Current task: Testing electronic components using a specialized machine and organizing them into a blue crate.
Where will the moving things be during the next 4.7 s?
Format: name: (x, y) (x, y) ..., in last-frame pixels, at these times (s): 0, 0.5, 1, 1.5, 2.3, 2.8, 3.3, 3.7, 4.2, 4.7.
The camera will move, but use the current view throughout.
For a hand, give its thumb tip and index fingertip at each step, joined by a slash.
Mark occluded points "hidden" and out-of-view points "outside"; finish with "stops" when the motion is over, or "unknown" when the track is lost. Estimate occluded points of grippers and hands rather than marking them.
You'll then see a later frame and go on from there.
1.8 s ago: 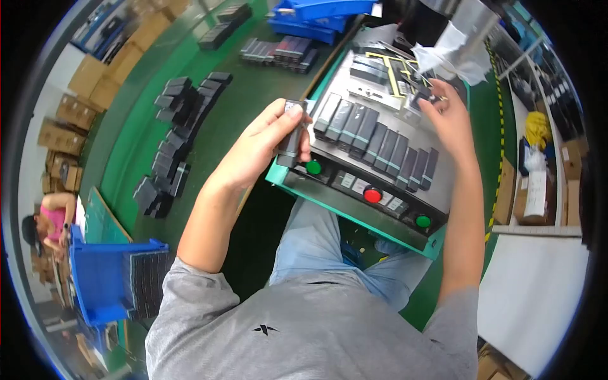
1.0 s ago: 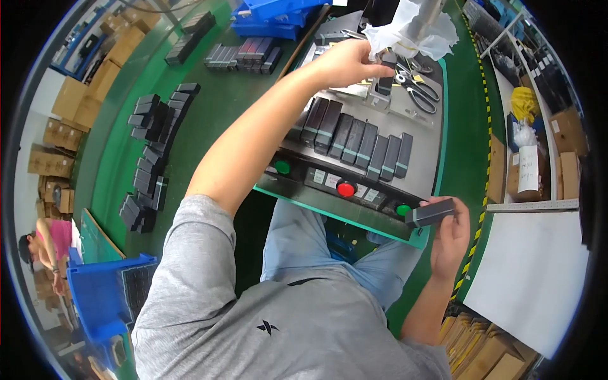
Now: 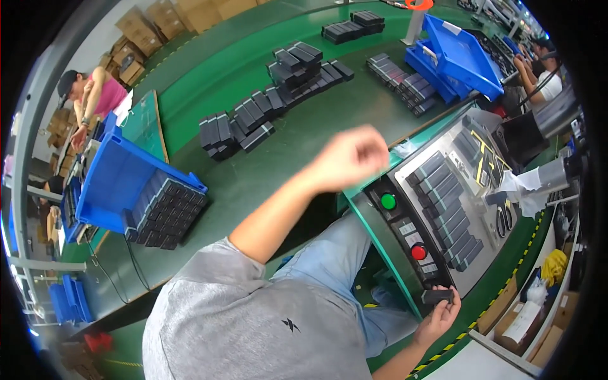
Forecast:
dark gray battery pack with teal stripe: (438, 296) (473, 294) (504, 206) (502, 282) (438, 304) (466, 312) (510, 235) (523, 223) (478, 313) (458, 316)
dark gray battery pack with teal stripe: (497, 198) (497, 198) (496, 198) (502, 262) (436, 294) (466, 299) (512, 227) (522, 215) (482, 306) (459, 307)
dark gray battery pack with teal stripe: hidden (276, 55) (421, 164) (495, 189) (495, 198) (495, 198) (495, 198) (502, 201) (471, 293) (444, 298)
dark gray battery pack with teal stripe: hidden hidden hidden hidden hidden hidden (318, 57) (422, 164) (495, 187) (497, 191)
left hand: (382, 166)/(381, 159) (295, 59)/(274, 43) (437, 129)/(432, 149) (513, 186)/(502, 178) (389, 217)/(384, 215) (328, 63)/(297, 34) (314, 39)/(309, 45) (426, 148)/(431, 166) (498, 189)/(500, 166) (493, 202)/(502, 182)
right hand: (446, 300)/(452, 286) (492, 296)/(490, 275) (495, 198)/(503, 194) (503, 269)/(508, 261) (431, 297)/(441, 291) (477, 309)/(480, 290) (500, 222)/(508, 215) (509, 207)/(522, 205) (471, 303)/(488, 296) (444, 309)/(461, 301)

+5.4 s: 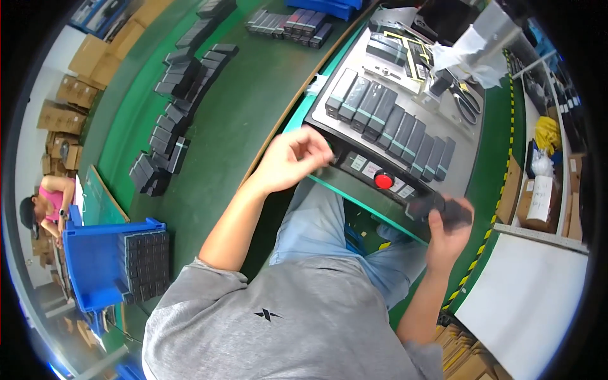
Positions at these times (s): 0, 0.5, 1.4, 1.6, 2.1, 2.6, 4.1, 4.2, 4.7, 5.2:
dark gray battery pack with teal stripe: (456, 217) (428, 127) hidden hidden hidden hidden hidden hidden hidden hidden
dark gray battery pack with teal stripe: (441, 211) (412, 122) hidden hidden hidden hidden hidden hidden hidden hidden
dark gray battery pack with teal stripe: (424, 205) (395, 122) hidden hidden hidden hidden hidden hidden hidden hidden
dark gray battery pack with teal stripe: (441, 85) (441, 85) (445, 87) (443, 87) (480, 151) (461, 226) (470, 197) (479, 191) (462, 94) (496, 159)
dark gray battery pack with teal stripe: hidden hidden (181, 60) (190, 55) (245, 53) (435, 78) (442, 90) (442, 90) (442, 84) (476, 135)
dark gray battery pack with teal stripe: hidden hidden hidden hidden hidden hidden hidden (173, 86) (268, 76) (434, 70)
left hand: (327, 157)/(327, 151) (381, 157)/(363, 92) (188, 58)/(158, 54) (202, 58)/(187, 48) (221, 18)/(266, 34) (447, 82)/(441, 69) (195, 85)/(160, 70) (190, 90)/(161, 69) (239, 53)/(267, 60) (448, 74)/(435, 58)
right hand: (434, 214)/(454, 199) (405, 118)/(438, 113) (443, 95)/(454, 79) (442, 88)/(448, 77) (500, 149)/(492, 135) (476, 228)/(476, 207) (489, 196)/(480, 173) (500, 188)/(492, 166) (444, 89)/(454, 80) (485, 141)/(491, 131)

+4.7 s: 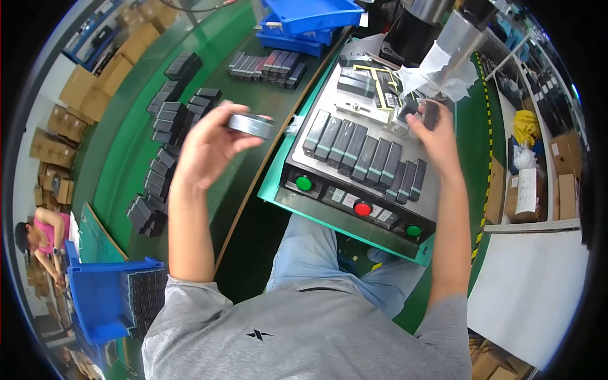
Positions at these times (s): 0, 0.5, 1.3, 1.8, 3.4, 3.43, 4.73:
dark gray battery pack with teal stripe: (430, 115) (467, 171) (422, 237) (438, 240) (447, 251) (442, 251) (426, 174)
dark gray battery pack with teal stripe: (409, 110) (445, 153) (406, 231) (422, 232) (435, 247) (430, 247) (414, 174)
dark gray battery pack with teal stripe: (251, 125) (401, 99) (406, 112) (406, 112) (420, 244) (415, 243) (399, 176)
left hand: (224, 104)/(249, 109) (414, 101)/(402, 85) (318, 164)/(308, 176) (213, 121)/(198, 117) (407, 126)/(415, 91) (405, 127)/(408, 94) (353, 186)/(338, 133)
right hand: (412, 114)/(422, 102) (455, 156)/(460, 146) (410, 234)/(418, 221) (437, 233)/(438, 216) (427, 252)/(444, 232) (423, 250)/(440, 231) (412, 167)/(438, 152)

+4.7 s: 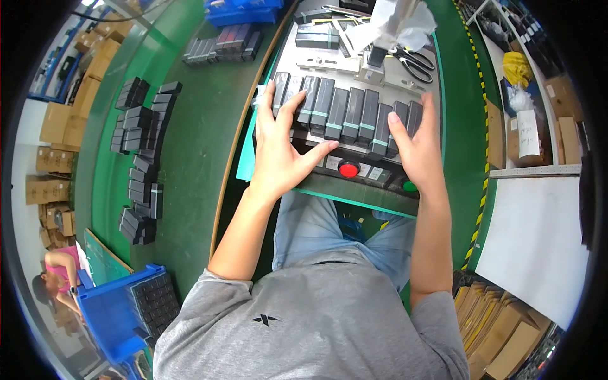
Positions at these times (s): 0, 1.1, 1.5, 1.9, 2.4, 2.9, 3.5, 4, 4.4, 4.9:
dark gray battery pack with teal stripe: (377, 56) (424, 81) (443, 159) (435, 193) (434, 208) (407, 192) (388, 214) (340, 241) (327, 237) (337, 239)
dark gray battery pack with teal stripe: hidden (139, 122) (162, 94) (337, 48) (375, 50) (376, 56) stops
stack of dark battery packs: hidden hidden hidden hidden hidden hidden hidden (126, 162) (125, 168) (96, 172)
left hand: (330, 148)/(300, 94) (150, 121)/(124, 116) (138, 90)/(156, 86) (330, 32)/(321, 28) (377, 62)/(373, 36) (290, 166)/(286, 168) (120, 125)/(98, 137) (133, 153)/(110, 148) (132, 160)/(117, 154) (100, 157)/(83, 164)
right hand: (394, 116)/(423, 96) (440, 75)/(435, 60) (469, 156)/(462, 133) (453, 193)/(451, 170) (447, 209)/(447, 188) (415, 190)/(414, 173) (404, 206)/(401, 185) (353, 231)/(353, 216) (337, 232)/(336, 219) (345, 231)/(341, 218)

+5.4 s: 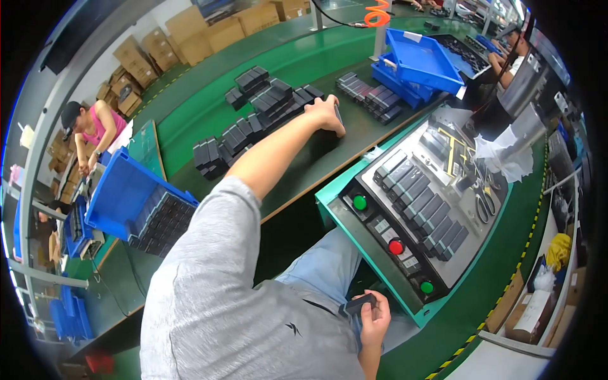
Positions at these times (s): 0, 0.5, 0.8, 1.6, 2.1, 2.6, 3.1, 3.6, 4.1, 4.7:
dark gray battery pack with teal stripe: (360, 304) (352, 296) (347, 288) (351, 291) (357, 301) (344, 293) (341, 283) (341, 282) (346, 290) (347, 295)
stack of dark battery packs: (236, 98) (236, 98) (236, 98) (234, 87) (317, 126) stops
stack of dark battery packs: (253, 81) (253, 81) (253, 81) (253, 81) (253, 81) (253, 81) (249, 94) (249, 98) (233, 94) (293, 145)
left hand: (343, 135)/(337, 102) (316, 82)/(297, 68) (242, 105)/(223, 84) (246, 100)/(228, 79) (324, 148)/(312, 107) (252, 66)/(222, 66) (258, 81)/(256, 82) (256, 90)/(245, 90) (248, 83)/(235, 78) (314, 153)/(287, 123)
right hand: (365, 303)/(368, 292) (357, 294)/(360, 284) (353, 283)/(355, 275) (357, 288)/(359, 278) (364, 298)/(365, 288) (352, 289)/(353, 281) (347, 279)/(350, 274) (348, 278)/(351, 272) (353, 287)/(355, 277) (356, 291)/(356, 282)

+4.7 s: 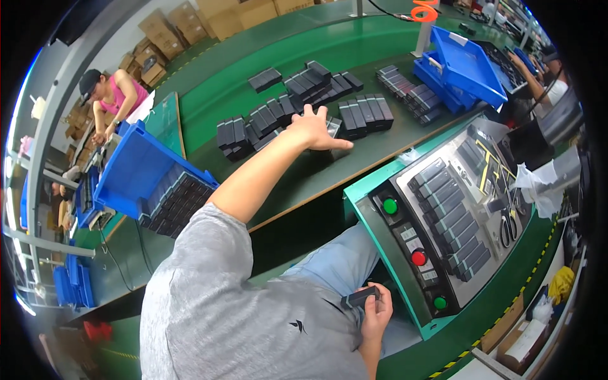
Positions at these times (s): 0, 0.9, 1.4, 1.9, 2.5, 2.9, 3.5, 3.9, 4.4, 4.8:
dark gray battery pack with teal stripe: (361, 297) (356, 286) (361, 292) (375, 307) (435, 297) (444, 298) (506, 257) (512, 207) (507, 208) (499, 250)
dark gray battery pack with teal stripe: (498, 204) (498, 204) (498, 204) (498, 204) (498, 204) (498, 204) (498, 204) (498, 204) (498, 202) (497, 239)
pair of dark battery packs: (265, 79) (258, 81) (295, 53) (356, 96) (372, 102) (362, 109) (354, 105) stops
left hand: (344, 144)/(318, 109) (274, 76)/(255, 70) (303, 48)/(294, 42) (372, 125)/(360, 85) (382, 121)/(386, 95) (376, 132)/(367, 96) (332, 139)/(331, 105) (330, 151)/(334, 124) (328, 152)/(332, 124) (357, 189)/(363, 179)
right hand: (370, 295)/(371, 284) (363, 285)/(366, 277) (369, 290)/(373, 280) (383, 305)/(387, 293) (450, 303)/(455, 282) (462, 306)/(466, 285) (521, 261)/(519, 245) (506, 208)/(512, 198) (498, 207)/(506, 196) (510, 244)/(515, 231)

